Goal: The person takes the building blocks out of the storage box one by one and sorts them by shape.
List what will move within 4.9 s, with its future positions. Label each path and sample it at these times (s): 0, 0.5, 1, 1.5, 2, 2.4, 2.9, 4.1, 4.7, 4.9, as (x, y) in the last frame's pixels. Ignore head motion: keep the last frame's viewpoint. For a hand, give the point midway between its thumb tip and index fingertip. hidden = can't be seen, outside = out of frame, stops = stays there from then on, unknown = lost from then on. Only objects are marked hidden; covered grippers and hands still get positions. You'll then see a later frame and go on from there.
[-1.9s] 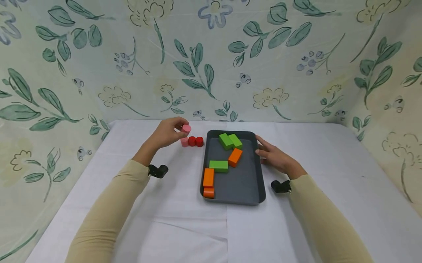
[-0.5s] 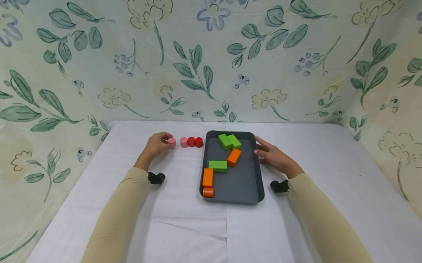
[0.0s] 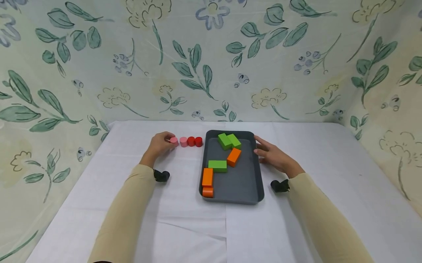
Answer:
left hand: (178, 141) (180, 140) (180, 141) (180, 140) (176, 129) (199, 141) (215, 146) (225, 138) stops

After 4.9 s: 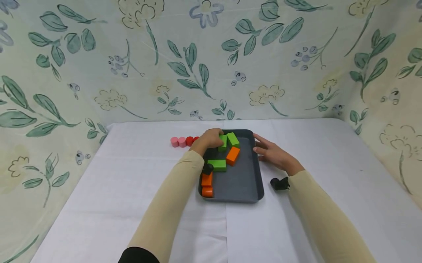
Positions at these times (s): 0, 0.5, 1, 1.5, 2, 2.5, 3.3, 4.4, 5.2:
green rectangular block: (223, 142) (224, 144) (225, 144) (224, 144) (219, 140) (201, 140) (174, 154) (192, 156) (194, 157)
left hand: (226, 138) (229, 140) (230, 144) (229, 144) (225, 140) (206, 141) (178, 154) (198, 157) (200, 158)

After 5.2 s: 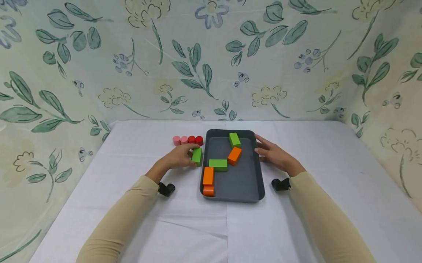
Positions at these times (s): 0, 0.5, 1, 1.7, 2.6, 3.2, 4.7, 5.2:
orange cylinder block: (208, 191) (208, 191) (208, 191) (210, 191) (213, 190) (217, 175) (171, 147) (160, 138)
left hand: (202, 157) (201, 155) (208, 160) (217, 190) (218, 191) (223, 179) (177, 147) (165, 138)

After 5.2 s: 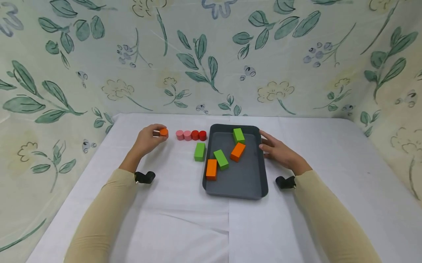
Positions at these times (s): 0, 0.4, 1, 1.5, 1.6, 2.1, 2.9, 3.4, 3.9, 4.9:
orange cylinder block: (164, 132) (167, 129) (165, 131) (171, 134) stops
left hand: (168, 133) (171, 128) (170, 131) (174, 134) (175, 134) (176, 134) (169, 131) (184, 135) (207, 157) (217, 170)

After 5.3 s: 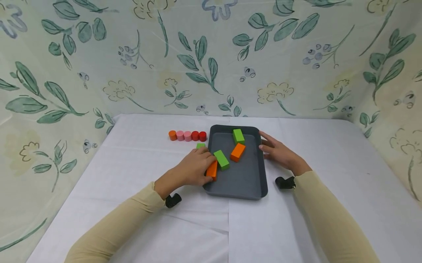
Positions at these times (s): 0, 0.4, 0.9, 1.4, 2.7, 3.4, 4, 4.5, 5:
orange rectangular block: (212, 169) (215, 161) (213, 160) (207, 159) (187, 152) stops
left hand: (218, 169) (221, 162) (220, 161) (212, 160) (192, 151) (194, 150) (195, 152) (196, 151) (216, 151)

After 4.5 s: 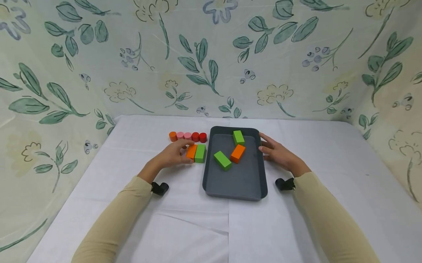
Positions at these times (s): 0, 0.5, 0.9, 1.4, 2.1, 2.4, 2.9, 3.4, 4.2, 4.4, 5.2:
green rectangular block: (223, 161) (223, 161) (223, 161) (224, 161) (224, 162) (223, 163) (218, 155) (202, 147) (177, 151) (177, 150) (182, 151)
left hand: (197, 152) (217, 152) (226, 155) (227, 162) (229, 163) (229, 163) (224, 156) (207, 148) (182, 151) (181, 150) (186, 150)

